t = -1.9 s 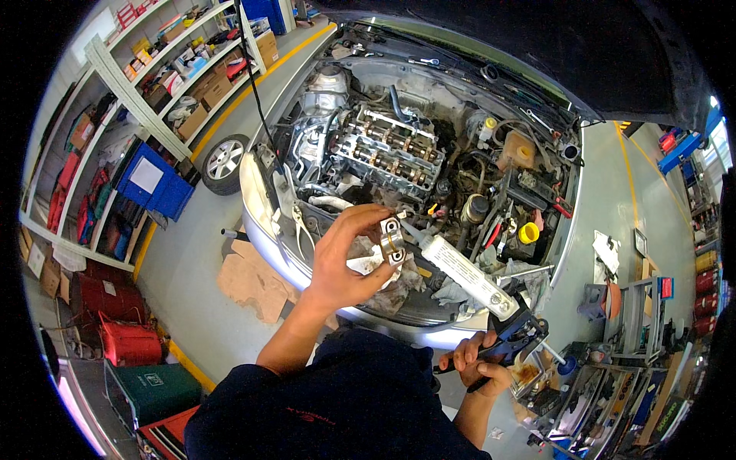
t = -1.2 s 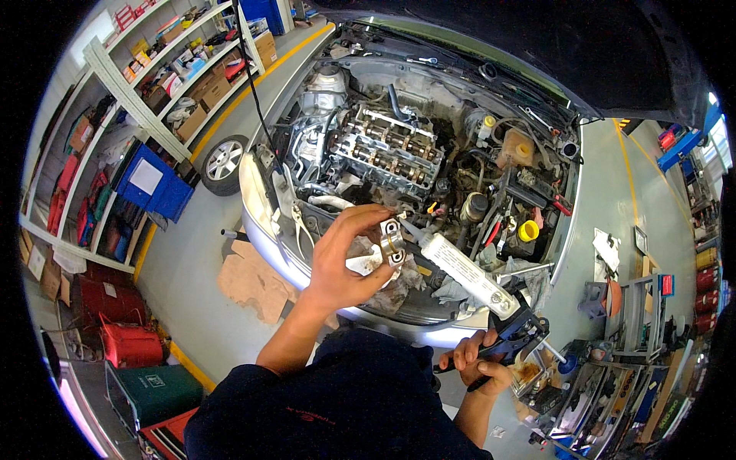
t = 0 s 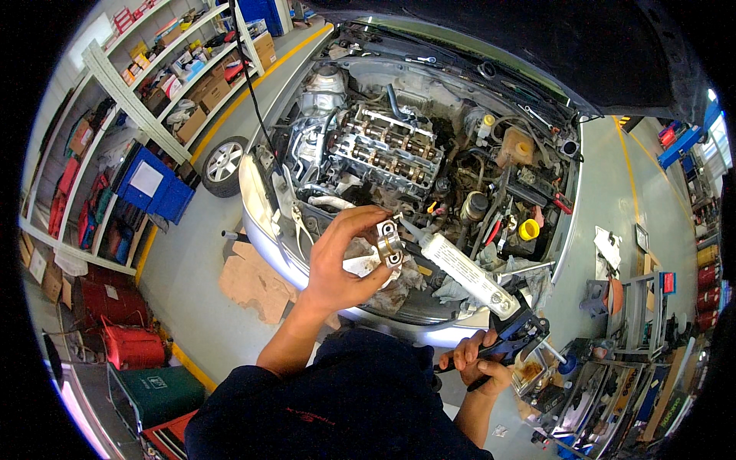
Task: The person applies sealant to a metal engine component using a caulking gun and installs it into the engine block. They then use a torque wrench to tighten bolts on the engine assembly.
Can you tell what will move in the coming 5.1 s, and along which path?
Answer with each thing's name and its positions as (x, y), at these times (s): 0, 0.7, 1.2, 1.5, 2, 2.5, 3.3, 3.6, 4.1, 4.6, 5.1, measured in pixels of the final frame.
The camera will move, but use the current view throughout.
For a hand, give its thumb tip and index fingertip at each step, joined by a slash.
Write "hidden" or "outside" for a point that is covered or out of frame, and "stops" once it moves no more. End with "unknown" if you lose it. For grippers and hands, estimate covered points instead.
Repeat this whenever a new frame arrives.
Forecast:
metal camshaft bearing cap: (390, 243) (391, 244) (388, 245) (380, 234) (377, 221) stops
left hand: (389, 260)/(381, 214) (389, 261)/(382, 216) (387, 264)/(379, 216) (386, 252)/(371, 204) (384, 239)/(364, 193) (383, 240)/(361, 194) (386, 244)/(362, 196) (382, 242)/(360, 195) (383, 240)/(361, 193) (385, 243)/(360, 196) (380, 238)/(361, 193)

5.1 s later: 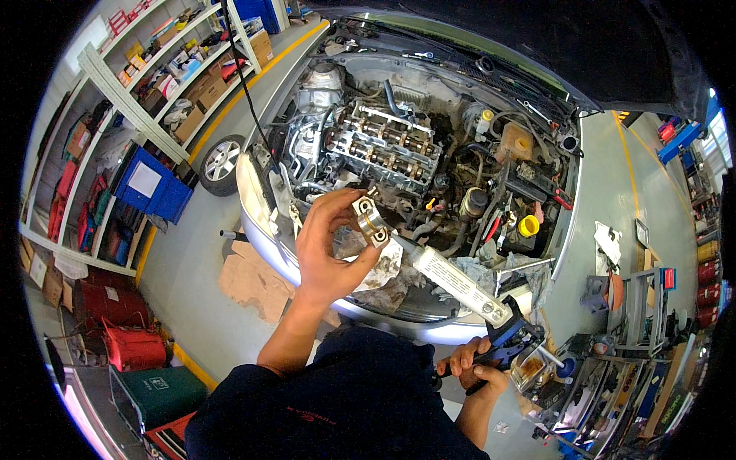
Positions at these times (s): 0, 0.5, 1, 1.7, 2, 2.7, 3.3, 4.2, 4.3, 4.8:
metal camshaft bearing cap: (371, 221) (370, 220) (369, 222) (368, 226) (368, 226) (368, 228) (356, 216) (344, 216) stops
caulking gun with white sealant tube: (495, 312) (495, 314) (494, 316) (495, 317) (494, 316) (496, 315) (530, 289) (499, 274) (499, 275) (494, 294)
left hand: (377, 240)/(356, 194) (379, 240)/(355, 194) (379, 243)/(353, 195) (381, 248)/(353, 200) (380, 248)/(352, 200) (381, 250)/(353, 202) (369, 241)/(339, 193) (356, 240)/(331, 198) stops
right hand: (482, 373)/(481, 348) (482, 374)/(481, 351) (481, 378)/(481, 353) (480, 378)/(481, 353) (479, 378)/(481, 352) (482, 378)/(481, 353) (509, 340)/(512, 314) (512, 319)/(492, 297) (515, 318)/(491, 297) (493, 335)/(477, 317)

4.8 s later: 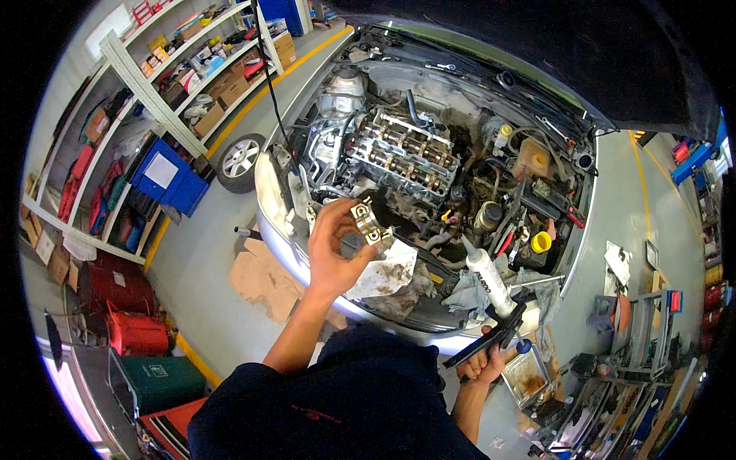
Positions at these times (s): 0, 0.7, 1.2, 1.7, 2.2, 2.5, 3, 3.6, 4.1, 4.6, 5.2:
metal camshaft bearing cap: (368, 223) (352, 231) (348, 230) (347, 224) (347, 213) (335, 218) (307, 243) (321, 247) (341, 239) (355, 234) (352, 239)
caulking gun with white sealant tube: (504, 306) (493, 301) (488, 297) (484, 296) (470, 290) (459, 288) (464, 285) (520, 277) (567, 284) (566, 280) (554, 283)
left hand: (374, 243)/(353, 201) (361, 251)/(337, 214) (357, 250)/(334, 214) (356, 244)/(334, 205) (354, 236)/(343, 197) (337, 236)/(330, 203) (313, 258)/(300, 230) (327, 262)/(313, 232) (346, 255)/(328, 225) (361, 251)/(344, 219) (361, 259)/(344, 229)
right hand: (500, 347)/(485, 328) (489, 349)/(483, 327) (488, 345)/(479, 325) (485, 343)/(477, 326) (477, 339)/(468, 325) (464, 324)/(452, 317) (457, 312)/(450, 308) (503, 301)/(493, 297) (552, 298)/(545, 292) (551, 290)/(543, 282) (536, 302)/(527, 304)

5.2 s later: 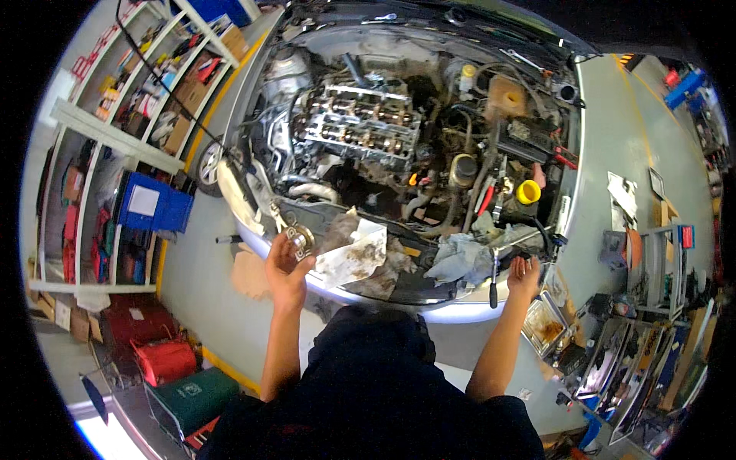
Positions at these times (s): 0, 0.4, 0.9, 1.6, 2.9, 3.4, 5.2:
metal camshaft bearing cap: (299, 240) (283, 272) (286, 245) (279, 197) (307, 148) (323, 137) (313, 130)
left hand: (312, 260)/(290, 231) (296, 288)/(273, 261) (288, 267)/(278, 229) (266, 210)/(273, 181) (303, 152)/(304, 139) (310, 145)/(309, 128) (318, 155)/(304, 145)
right hand: (533, 256)/(525, 259) (516, 265)/(519, 265) (300, 274)/(306, 243) (295, 207)/(302, 191) (305, 159)/(317, 146) (312, 145)/(327, 133) (318, 133)/(311, 126)

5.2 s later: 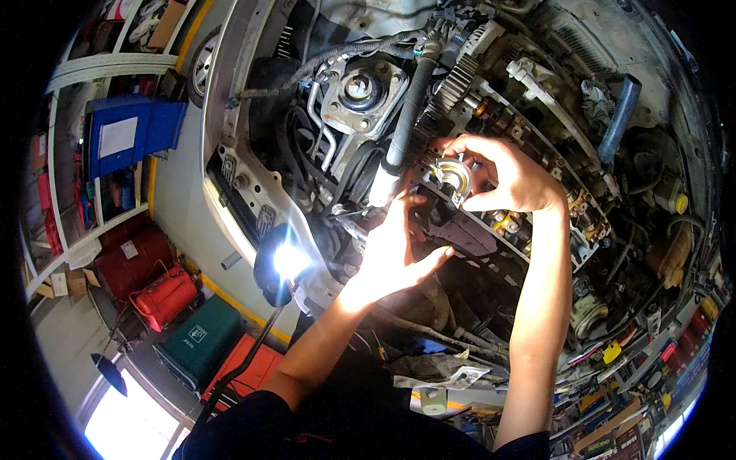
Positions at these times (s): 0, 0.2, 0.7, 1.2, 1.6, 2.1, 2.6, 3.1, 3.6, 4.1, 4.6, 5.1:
metal camshaft bearing cap: (452, 178) (451, 178) (456, 174) (454, 172) (465, 178) (475, 189) (472, 191) (455, 186) (450, 180) (459, 175) (458, 162) (464, 158)
left hand: (448, 252)/(414, 189) (448, 251)/(417, 196) (443, 254)/(416, 203) (444, 252)/(420, 202) (368, 219)/(365, 210) (349, 155)/(367, 143) (346, 135)/(381, 133) (355, 128)/(394, 129) (364, 124)/(403, 133) (361, 126)/(386, 131) (359, 139)/(383, 138) (363, 115)/(375, 107)
right hand: (466, 206)/(446, 155) (466, 205)/(445, 153) (469, 201)/(445, 151) (469, 198)/(444, 151) (478, 207)/(458, 152) (476, 224)/(473, 172) (474, 225)/(467, 171) (462, 216)/(448, 157) (463, 209)/(447, 163) (471, 201)/(451, 156) (477, 185)/(457, 134) (477, 185)/(453, 145)

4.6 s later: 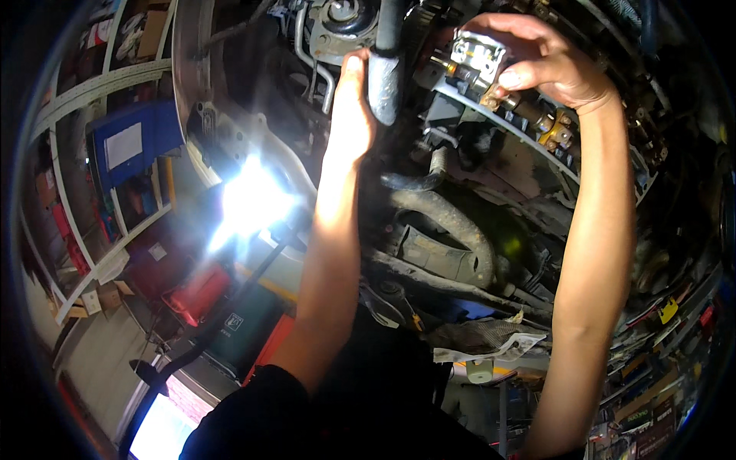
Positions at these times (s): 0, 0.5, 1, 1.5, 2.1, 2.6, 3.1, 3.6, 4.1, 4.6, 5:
metal camshaft bearing cap: (478, 56) (485, 47) (492, 47) (490, 54) (483, 56) (481, 54) (485, 55) (488, 54) (499, 47) (513, 76) (507, 81)
left hand: (351, 57)/(382, 54) (352, 30)/(367, 26) (378, 26)/(388, 22) (374, 30)/(387, 32) (389, 51)/(377, 32) (390, 50)/(391, 33) (348, 66)/(365, 65) (418, 131)/(411, 112) (439, 129)/(424, 112) (406, 201)/(398, 176) (406, 216)/(398, 193)
right hand: (509, 77)/(469, 27) (510, 78)/(467, 35) (519, 69)/(477, 37) (512, 79)/(472, 43) (508, 79)/(467, 45) (503, 78)/(469, 46) (505, 74)/(470, 45) (509, 73)/(469, 41) (518, 74)/(479, 32) (503, 109)/(516, 50) (495, 112)/(516, 56)

